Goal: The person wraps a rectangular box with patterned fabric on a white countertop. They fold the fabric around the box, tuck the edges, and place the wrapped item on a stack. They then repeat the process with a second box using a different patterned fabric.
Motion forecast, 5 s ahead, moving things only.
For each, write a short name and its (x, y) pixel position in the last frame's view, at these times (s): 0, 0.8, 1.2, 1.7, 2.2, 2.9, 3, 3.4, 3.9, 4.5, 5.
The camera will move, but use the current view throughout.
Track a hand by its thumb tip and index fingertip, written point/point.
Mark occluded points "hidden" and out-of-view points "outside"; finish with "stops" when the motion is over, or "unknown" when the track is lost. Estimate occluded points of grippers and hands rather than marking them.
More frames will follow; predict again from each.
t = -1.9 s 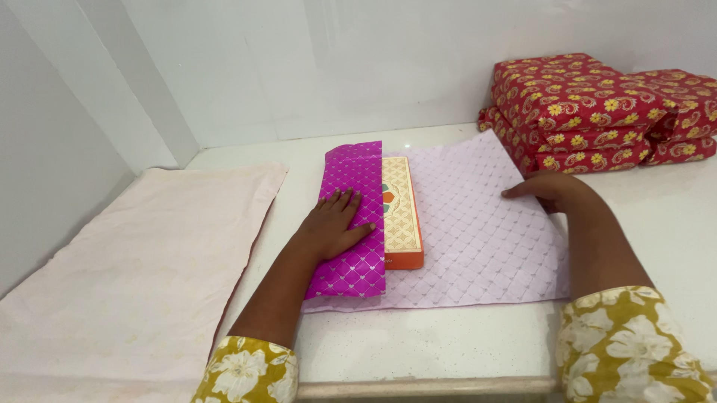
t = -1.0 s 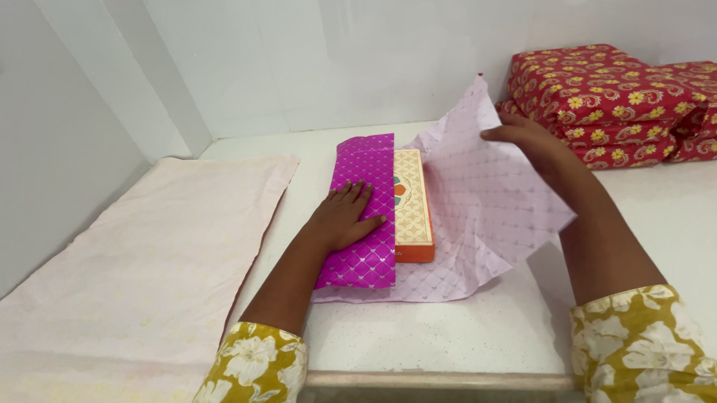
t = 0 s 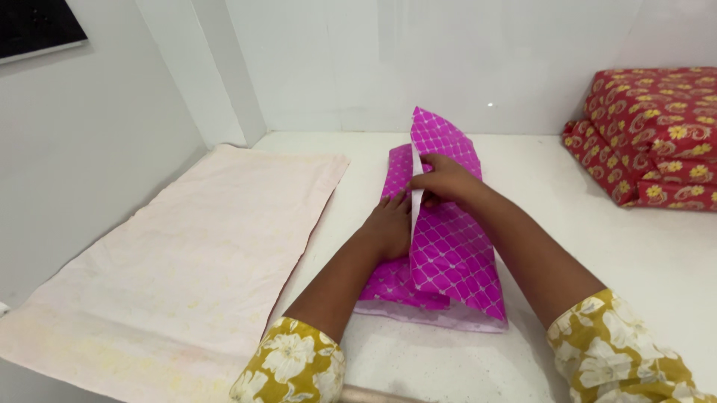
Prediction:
magenta patterned wrapping paper: (435, 229) (438, 230) (431, 229) (443, 225) (446, 223) (487, 228) (499, 234) (505, 237) (511, 241) (511, 243) (508, 250)
left hand: (422, 236)/(418, 204) (422, 189)/(400, 167) (408, 214)/(377, 183) (407, 219)/(385, 171) (406, 214)/(393, 176) (452, 230)/(441, 180) (469, 246)/(463, 192) (431, 140)/(419, 142) (437, 151)/(428, 159) (430, 158)/(425, 158) (429, 153)/(428, 153)
right hand: (411, 185)/(420, 158) (417, 202)/(414, 176) (425, 221)/(407, 199) (424, 251)/(437, 198) (422, 246)/(427, 198) (479, 267)/(466, 214) (486, 279)/(483, 219) (477, 295)/(485, 224) (486, 304)/(485, 227) (484, 302)/(473, 226) unknown

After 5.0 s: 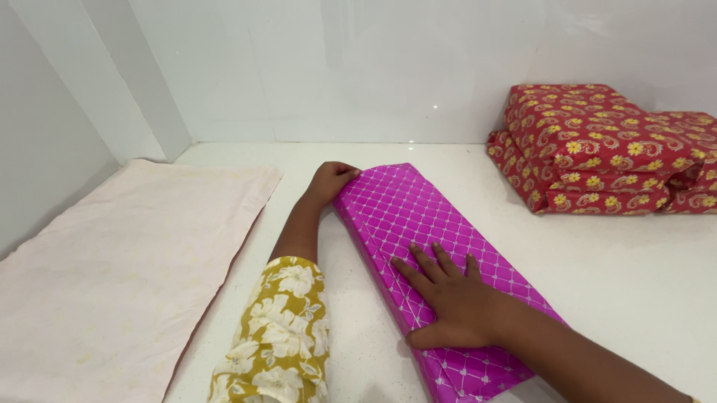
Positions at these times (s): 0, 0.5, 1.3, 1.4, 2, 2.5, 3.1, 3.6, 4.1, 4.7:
magenta patterned wrapping paper: (439, 269) (434, 270) (433, 265) (433, 265) (428, 261) (427, 259) (422, 261) (419, 269) (405, 268) (389, 225)
left hand: (358, 173)/(358, 173) (354, 164)/(346, 173) (395, 168)/(382, 171) (395, 167)/(383, 172) (378, 174)/(362, 180) (366, 161)/(358, 178) (348, 176)/(350, 178) (318, 162)/(300, 160) (359, 246)/(307, 243) (343, 206)/(307, 197)

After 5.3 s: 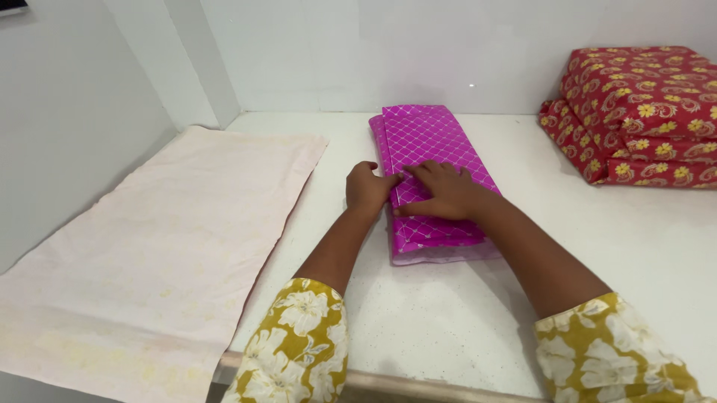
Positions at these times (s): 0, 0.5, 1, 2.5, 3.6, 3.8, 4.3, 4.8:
left hand: (402, 176)/(374, 168) (395, 178)/(370, 156) (393, 176)/(383, 165) (414, 242)/(421, 235) (392, 234)/(397, 206) (399, 236)/(396, 200) (398, 244)/(363, 180) (370, 228)/(348, 178)
right hand: (400, 215)/(409, 171) (401, 219)/(405, 174) (402, 230)/(408, 183) (436, 208)/(422, 198) (428, 255)/(416, 198) (423, 248)/(413, 194) (422, 251)/(415, 197) (407, 256)/(400, 195)

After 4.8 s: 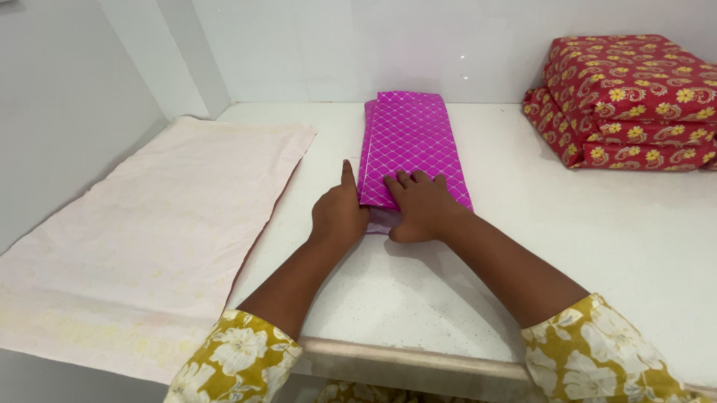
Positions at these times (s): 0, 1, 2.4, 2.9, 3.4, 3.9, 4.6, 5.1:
magenta patterned wrapping paper: (412, 159) (410, 152) (413, 155) (413, 156) (410, 159) (412, 159) (356, 165) (351, 171)
left hand: (362, 210)/(339, 160) (368, 203)/(375, 173) (367, 207)/(371, 205) (355, 211)/(361, 205) (357, 211)/(357, 205) (365, 215)/(365, 170) (332, 210)/(336, 206) (291, 219)/(296, 188)
right hand: (397, 236)/(391, 177) (398, 225)/(386, 173) (409, 210)/(397, 187) (412, 208)/(394, 184) (410, 211)/(398, 193) (416, 221)/(397, 185) (380, 214)/(356, 186) (370, 219)/(354, 198)

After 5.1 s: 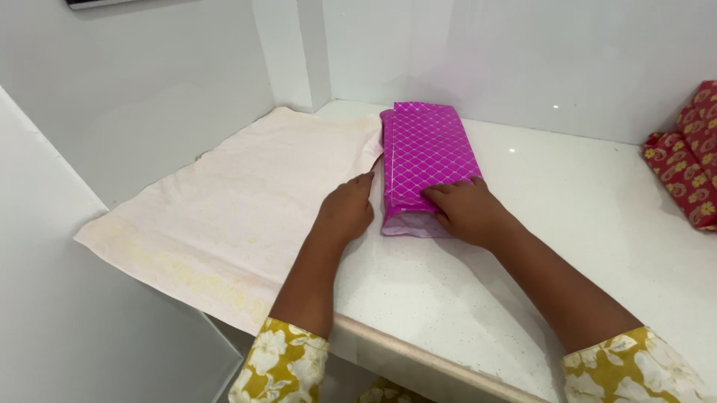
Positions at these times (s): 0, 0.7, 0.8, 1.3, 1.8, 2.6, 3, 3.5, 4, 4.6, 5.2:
left hand: (364, 201)/(373, 173) (368, 200)/(373, 178) (389, 227)/(370, 222) (389, 227)/(370, 231) (378, 222)/(366, 216) (379, 207)/(401, 177) (391, 202)/(409, 186) (392, 202)/(404, 186) (391, 207)/(404, 186) (400, 214)/(406, 187) (395, 217)/(406, 180)
right hand: (439, 215)/(426, 192) (425, 213)/(396, 202) (421, 215)/(396, 194) (431, 213)/(413, 181) (425, 210)/(402, 192) (418, 215)/(399, 193) (418, 220)/(392, 208) (419, 220)/(412, 193) (420, 217)/(411, 195) (413, 217)/(410, 200) (405, 234)/(407, 195)

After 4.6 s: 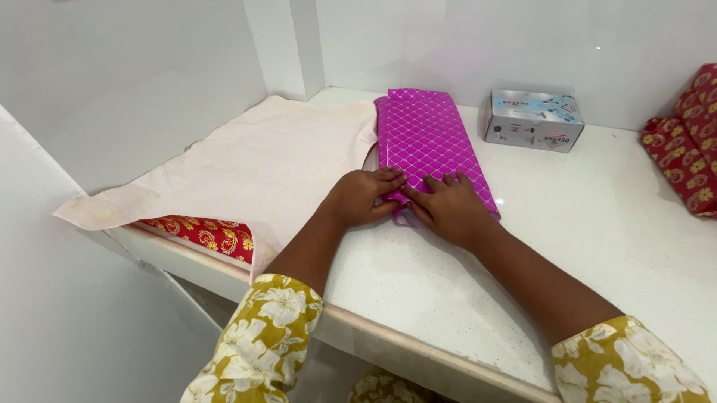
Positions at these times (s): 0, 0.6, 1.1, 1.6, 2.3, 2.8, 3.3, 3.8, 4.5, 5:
left hand: (397, 205)/(403, 178) (392, 208)/(404, 170) (393, 209)/(404, 172) (398, 211)/(403, 171) (387, 211)/(402, 169) (389, 195)/(404, 169) (388, 197)/(402, 173) (393, 196)/(406, 172) (390, 198)/(404, 173) (440, 216)/(447, 187)
right hand: (410, 209)/(408, 191) (402, 226)/(404, 185) (402, 216)/(409, 192) (408, 213)/(404, 196) (410, 212)/(403, 196) (407, 212)/(401, 198) (494, 183)/(459, 166) (492, 203)/(479, 169) (457, 192)/(446, 173) (488, 172)/(466, 161)

